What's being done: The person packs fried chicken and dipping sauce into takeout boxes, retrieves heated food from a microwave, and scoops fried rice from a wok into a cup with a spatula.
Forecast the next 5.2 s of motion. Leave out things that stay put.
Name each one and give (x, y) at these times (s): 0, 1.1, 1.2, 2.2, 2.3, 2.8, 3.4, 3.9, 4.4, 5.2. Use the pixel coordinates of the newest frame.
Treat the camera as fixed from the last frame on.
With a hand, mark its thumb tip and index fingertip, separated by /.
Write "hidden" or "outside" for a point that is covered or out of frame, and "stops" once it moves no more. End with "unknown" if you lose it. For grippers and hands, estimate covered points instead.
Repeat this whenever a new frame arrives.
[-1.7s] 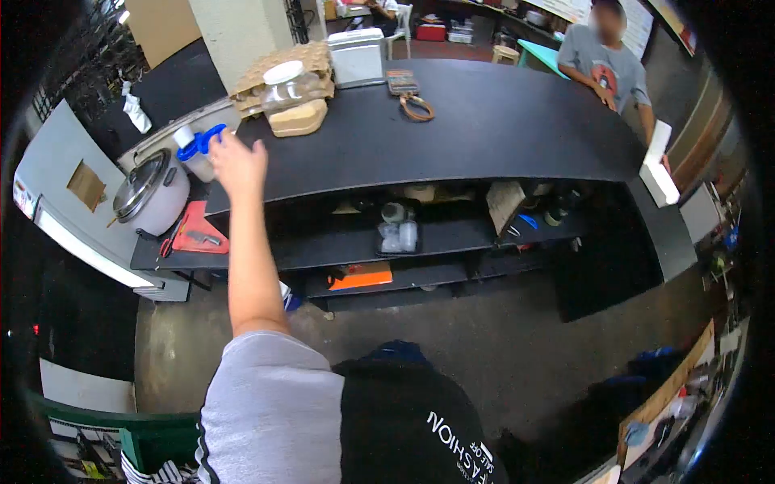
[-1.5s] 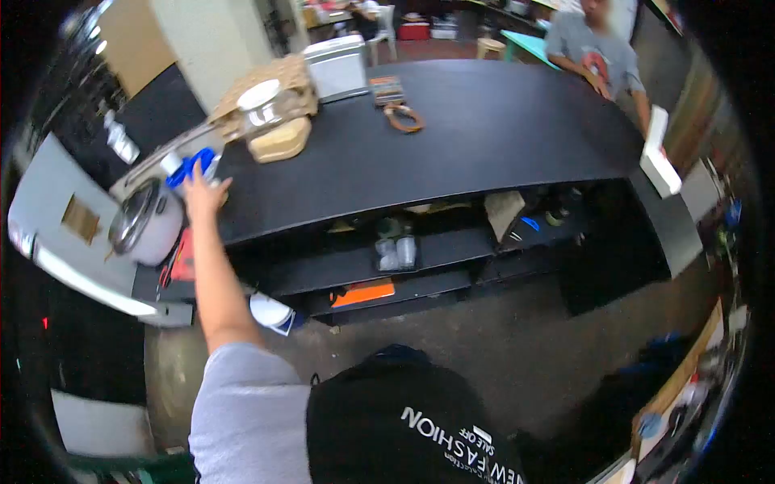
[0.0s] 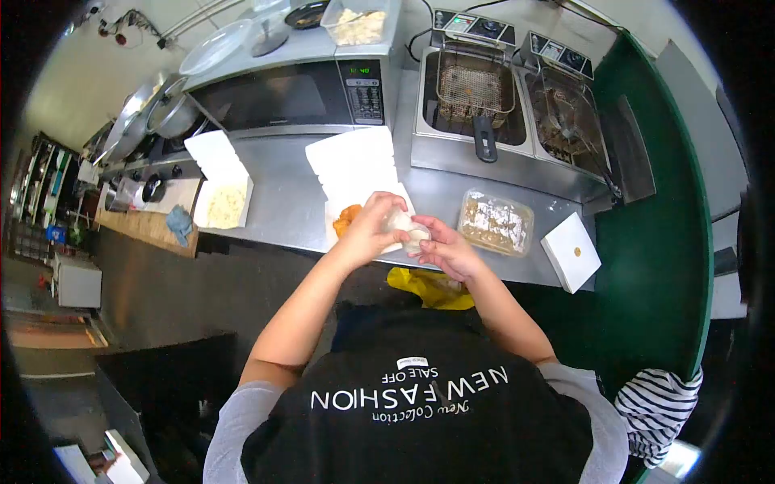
white takeout box of fried chicken: (361, 197) (350, 200) (354, 202) (364, 212) (364, 213) (363, 211) (362, 210) (363, 212) (362, 212) (340, 213)
small cup of white dipping sauce: (417, 238) (393, 224) (390, 220) (382, 236) stops
left hand: (410, 241)/(402, 209) (326, 221)/(318, 200) (334, 233)/(325, 211) (335, 205)/(338, 199) (336, 205)/(338, 201) (333, 227)/(336, 215) (334, 211)/(334, 210) (334, 215)/(336, 210) (330, 239)/(328, 214) (325, 227)/(334, 218)
right hand: (420, 245)/(411, 222) (396, 236)/(400, 216) (395, 226)/(401, 206) (399, 219)/(407, 220) (399, 219)/(408, 220) (400, 234)/(408, 225) (403, 217)/(413, 209) (400, 234)/(408, 222) (395, 251)/(412, 221) (382, 233)/(382, 217)

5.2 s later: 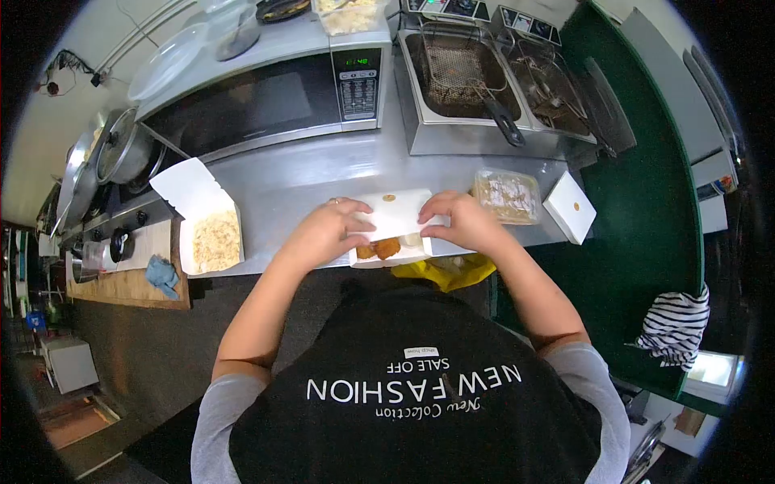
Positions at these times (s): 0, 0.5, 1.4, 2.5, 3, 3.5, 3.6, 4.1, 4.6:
left hand: (364, 242)/(370, 229) (379, 250)/(383, 196) (384, 243)/(382, 194) (379, 237)/(383, 195) (378, 259)/(396, 220) (383, 266)/(398, 234) stops
right hand: (427, 234)/(421, 217) (420, 247)/(402, 202) (402, 237)/(399, 232) (390, 227)/(394, 213) (424, 266)/(433, 250) (417, 272)/(440, 246) (416, 268)/(436, 243) (426, 257)/(437, 237) (428, 258)/(430, 247)

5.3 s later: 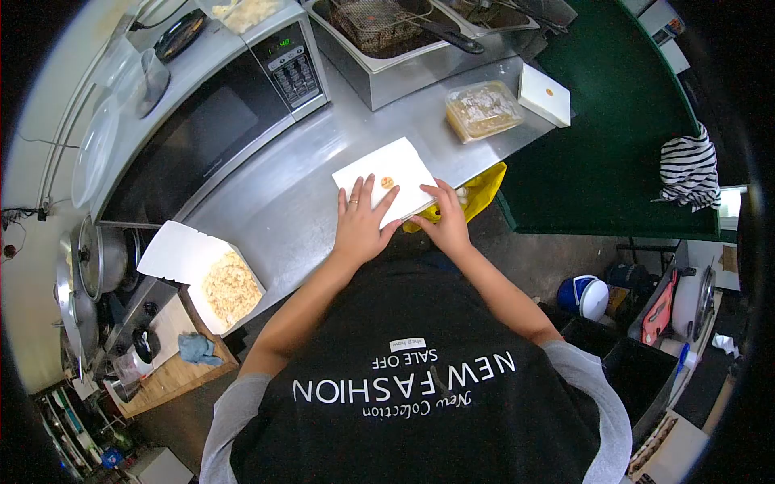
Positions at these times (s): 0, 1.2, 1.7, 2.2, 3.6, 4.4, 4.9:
white takeout box of fried chicken: (387, 183) (391, 171) stops
left hand: (397, 221)/(396, 188) (385, 212)/(375, 167) (385, 212)/(377, 167) (371, 221)/(380, 169) (418, 214)/(408, 168) (408, 195)/(401, 162) (342, 202)/(322, 183)
right hand: (414, 220)/(425, 187) (407, 205)/(421, 176) (407, 205)/(421, 178) (408, 205)/(422, 178) (427, 176)/(422, 158) (419, 160)/(413, 160) (399, 176)/(382, 164)

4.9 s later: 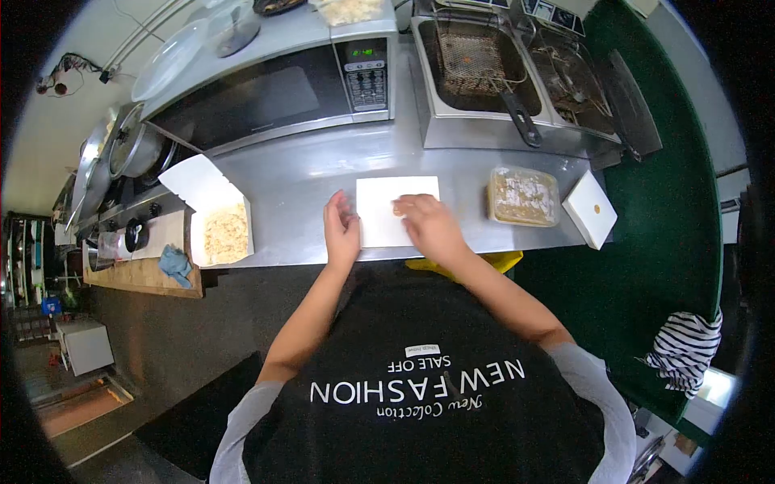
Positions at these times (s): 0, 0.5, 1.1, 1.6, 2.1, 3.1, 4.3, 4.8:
white takeout box of fried chicken: (398, 212) (398, 211) (401, 212) (406, 212) (443, 230) (592, 211) stops
microwave door: (254, 100) (254, 100) (254, 100) (254, 100) (254, 100) (254, 100) (251, 134) (236, 136)
left hand: (353, 216)/(344, 192) (343, 222)/(344, 213) (351, 225)/(359, 215) (353, 220)/(353, 204) (385, 228)/(398, 216) (344, 321)/(346, 323) (308, 386)/(304, 381) (323, 393)/(318, 390)
right hand: (409, 222)/(400, 204) (381, 229)/(366, 212) (377, 231)/(363, 213) (414, 215)/(422, 195) (472, 245)/(487, 230) (554, 227)/(556, 220) (351, 137)/(350, 130) (250, 88)/(262, 74)

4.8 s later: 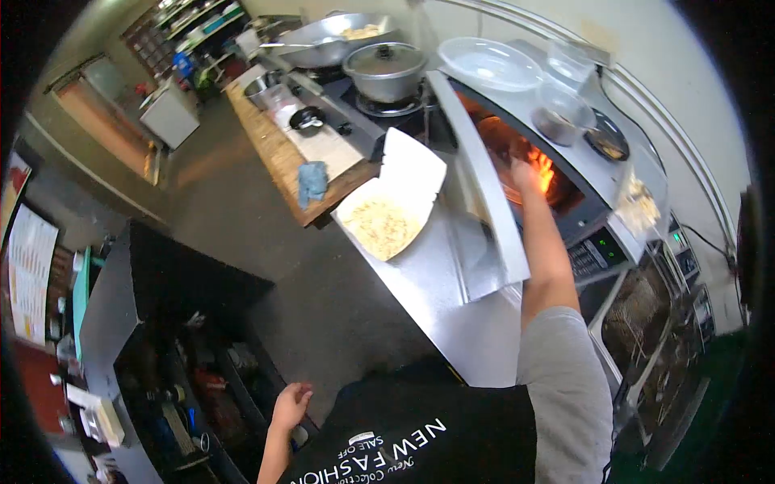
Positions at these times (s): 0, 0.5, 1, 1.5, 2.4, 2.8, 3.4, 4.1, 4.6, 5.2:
clear jar with white lid and tan contents: (102, 423) (102, 423) (102, 423) (102, 423) (102, 425) (91, 444) (110, 467) hidden hidden hidden
open white takeout box: (94, 407) (94, 407) (94, 407) (94, 407) (94, 407) (99, 414) (106, 398) (311, 330) (322, 326) (347, 292)
white measuring cup: (540, 169) (540, 169) hidden hidden hidden hidden hidden hidden (524, 163) (547, 288)
left hand: (311, 395)/(309, 388) (311, 427)/(308, 423) (272, 441)/(270, 437) (185, 445)/(186, 452) (108, 426)/(94, 436) (96, 444)/(88, 459) (106, 462)/(92, 461) (274, 374)/(285, 342) (297, 369)/(298, 341) (305, 319)/(317, 288)
right hand: (511, 155)/(525, 155) (517, 172)/(539, 158) (528, 221)/(543, 204) (477, 257)/(488, 234) (168, 378)/(159, 377) (125, 441)/(110, 433) (148, 433)/(140, 423) (513, 341)/(520, 332) (520, 181)/(517, 179) (554, 309)/(545, 322)

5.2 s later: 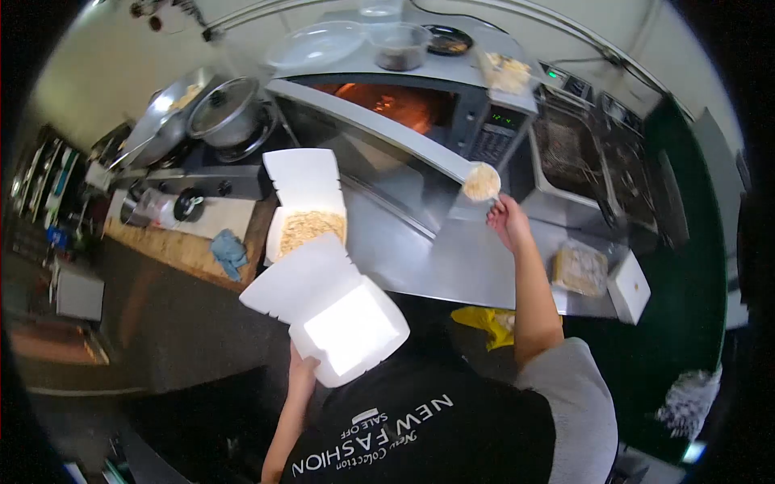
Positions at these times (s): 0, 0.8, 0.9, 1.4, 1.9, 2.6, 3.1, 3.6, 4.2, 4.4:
open white takeout box: (329, 312) (519, 260) (521, 251) stops
white measuring cup: (481, 183) (525, 284) (523, 274) (559, 261) (331, 306) (138, 294) (117, 245) (109, 165) hidden hidden
white rice spatula with green handle: hidden hidden hidden hidden hidden hidden (159, 141) (159, 141) (169, 141) (168, 113)
left hand: (316, 363)/(303, 331) (476, 264)/(483, 253) (479, 257)/(481, 248) (474, 257)/(471, 254) (352, 346)/(349, 348) (144, 314)/(148, 315) (115, 259)/(115, 261) (104, 176)/(104, 178) (141, 121)/(141, 122) (154, 122)/(153, 123)
right hand: (499, 194)/(500, 209) (539, 293)/(533, 303) (529, 287)/(528, 293) (550, 287)/(551, 293) (357, 330)/(353, 327) (154, 328)/(142, 317) (180, 191)/(175, 187) (163, 131)/(161, 128) (178, 142)/(184, 135) (177, 110)/(184, 104)

